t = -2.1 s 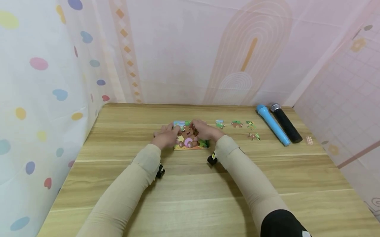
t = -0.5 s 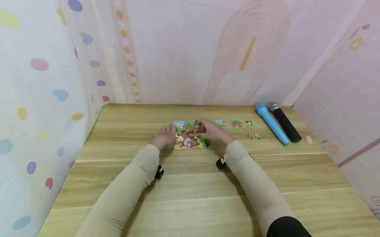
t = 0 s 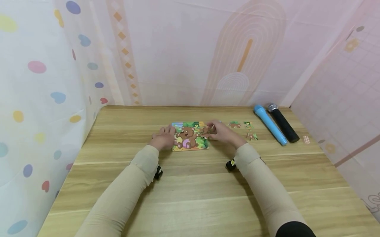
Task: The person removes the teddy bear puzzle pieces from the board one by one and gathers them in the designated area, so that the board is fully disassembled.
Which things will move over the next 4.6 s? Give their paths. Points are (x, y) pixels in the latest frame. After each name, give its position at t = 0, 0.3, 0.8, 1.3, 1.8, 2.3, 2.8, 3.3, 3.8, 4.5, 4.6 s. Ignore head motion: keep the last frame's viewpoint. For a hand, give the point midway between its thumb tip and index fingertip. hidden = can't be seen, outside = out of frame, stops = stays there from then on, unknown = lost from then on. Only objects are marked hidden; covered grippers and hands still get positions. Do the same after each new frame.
brown bear-face center puzzle piece: (206, 132) (215, 132) (229, 132) (239, 134) stops
right hand: (199, 130) (207, 130) (222, 131) (230, 135) (232, 136) (224, 132) (192, 132) (175, 137) (173, 134) stops

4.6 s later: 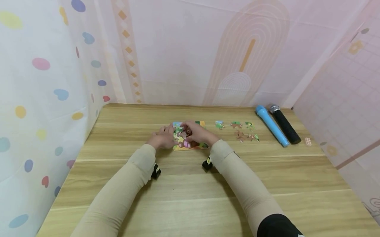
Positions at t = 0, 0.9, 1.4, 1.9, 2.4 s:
brown and green bear-ear puzzle piece: (180, 133) (182, 132) (192, 132) (208, 132) hidden
right hand: (174, 132) (175, 131) (184, 130) (201, 129) unknown

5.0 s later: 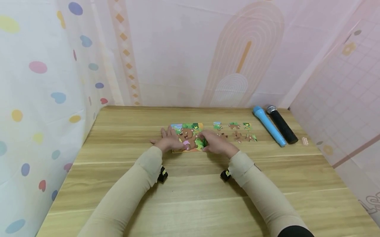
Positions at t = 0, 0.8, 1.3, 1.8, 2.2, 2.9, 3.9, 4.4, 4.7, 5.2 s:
green leafy corner puzzle piece: (201, 144) (200, 143) (199, 143) (200, 143) (200, 143) (232, 139) (257, 150) stops
right hand: (191, 143) (191, 142) (191, 141) (192, 142) (192, 142) (225, 139) (249, 149) (249, 150) (246, 145) (202, 140)

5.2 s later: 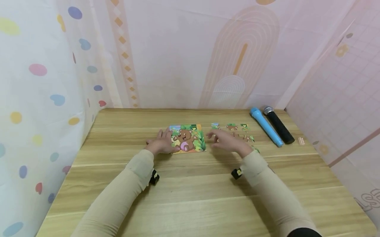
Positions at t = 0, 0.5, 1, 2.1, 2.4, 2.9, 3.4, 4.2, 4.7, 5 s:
right hand: (201, 140) (183, 145) (180, 144) (181, 144) (180, 145) (179, 144) (180, 144) (180, 144) (181, 144) (184, 143)

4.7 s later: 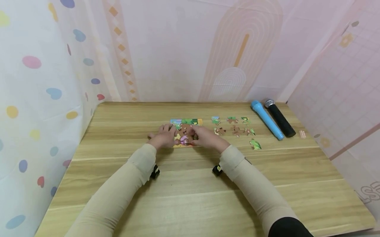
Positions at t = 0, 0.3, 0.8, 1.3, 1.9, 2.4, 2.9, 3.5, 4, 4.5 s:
pink and brown bear-belly puzzle piece: (187, 140) (189, 140) (207, 136) (223, 135) (239, 141) (240, 144) stops
right hand: (181, 138) (184, 138) (201, 135) (217, 135) (233, 141) (234, 143) (232, 143) (193, 141) (172, 141) (171, 139)

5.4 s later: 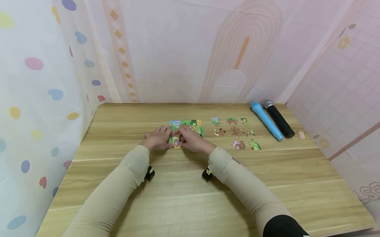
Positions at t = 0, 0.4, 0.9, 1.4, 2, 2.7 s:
yellow bear-foot corner puzzle piece: (176, 141) (175, 140) (189, 139) (215, 144) (221, 145) hidden
right hand: (169, 139) (169, 138) (182, 135) (207, 141) (212, 143) unknown

